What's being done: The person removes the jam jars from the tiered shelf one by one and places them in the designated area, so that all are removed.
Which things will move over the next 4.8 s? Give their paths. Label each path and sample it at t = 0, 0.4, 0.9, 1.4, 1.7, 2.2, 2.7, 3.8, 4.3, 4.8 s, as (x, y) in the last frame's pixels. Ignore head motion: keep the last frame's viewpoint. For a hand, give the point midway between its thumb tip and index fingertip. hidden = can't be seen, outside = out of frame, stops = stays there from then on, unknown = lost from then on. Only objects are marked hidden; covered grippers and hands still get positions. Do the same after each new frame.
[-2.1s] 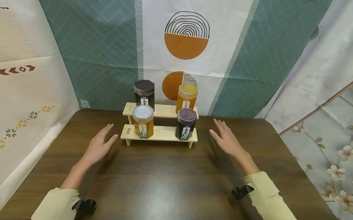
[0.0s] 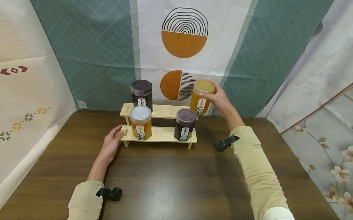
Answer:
amber jam jar with yellow lid: (202, 97) (212, 101) (210, 113) (207, 121) (207, 121) (203, 124) stops
dark jam jar with near-black lid: (142, 94) (142, 94) (142, 94) (142, 94) (142, 94) (142, 94) (142, 94) (143, 95) (154, 96) (175, 92)
right hand: (200, 87) (211, 91) (210, 105) (208, 114) (209, 113) (206, 101) (175, 94) (138, 90) (149, 87) (171, 82)

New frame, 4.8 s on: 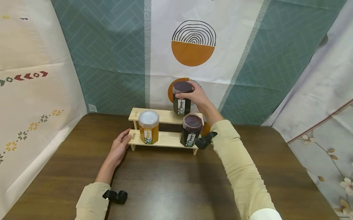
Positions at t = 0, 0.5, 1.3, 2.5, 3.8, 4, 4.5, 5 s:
dark jam jar with near-black lid: (183, 98) (207, 102) (242, 112) (235, 131) (238, 130) stops
dark jam jar with purple lid: (191, 131) (191, 131) (191, 131) (191, 131) (193, 131) (193, 130) (193, 130) (199, 130)
right hand: (179, 88) (205, 91) (241, 104) (238, 122) (191, 121) (189, 122) (188, 123) (195, 122)

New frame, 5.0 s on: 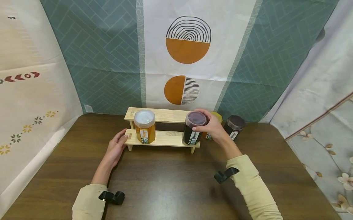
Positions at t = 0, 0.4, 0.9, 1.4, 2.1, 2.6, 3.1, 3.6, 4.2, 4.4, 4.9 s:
dark jam jar with purple lid: (194, 128) (206, 130) (215, 140) (213, 142) stops
amber jam jar with white lid: (145, 126) (145, 126) (145, 126) (145, 126) (145, 126) (145, 126) (145, 126) (145, 127) (150, 129) (155, 129) (172, 122)
right hand: (192, 120) (205, 122) (215, 133) (213, 136) (202, 121) (167, 118) (146, 116) (139, 117) (143, 120) (148, 120) (167, 111)

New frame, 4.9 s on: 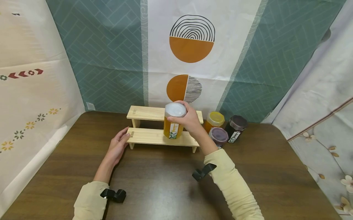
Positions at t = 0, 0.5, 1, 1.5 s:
amber jam jar with white lid: (174, 121) (200, 115) (228, 116) (244, 126)
right hand: (170, 110) (197, 103) (227, 105) (245, 116)

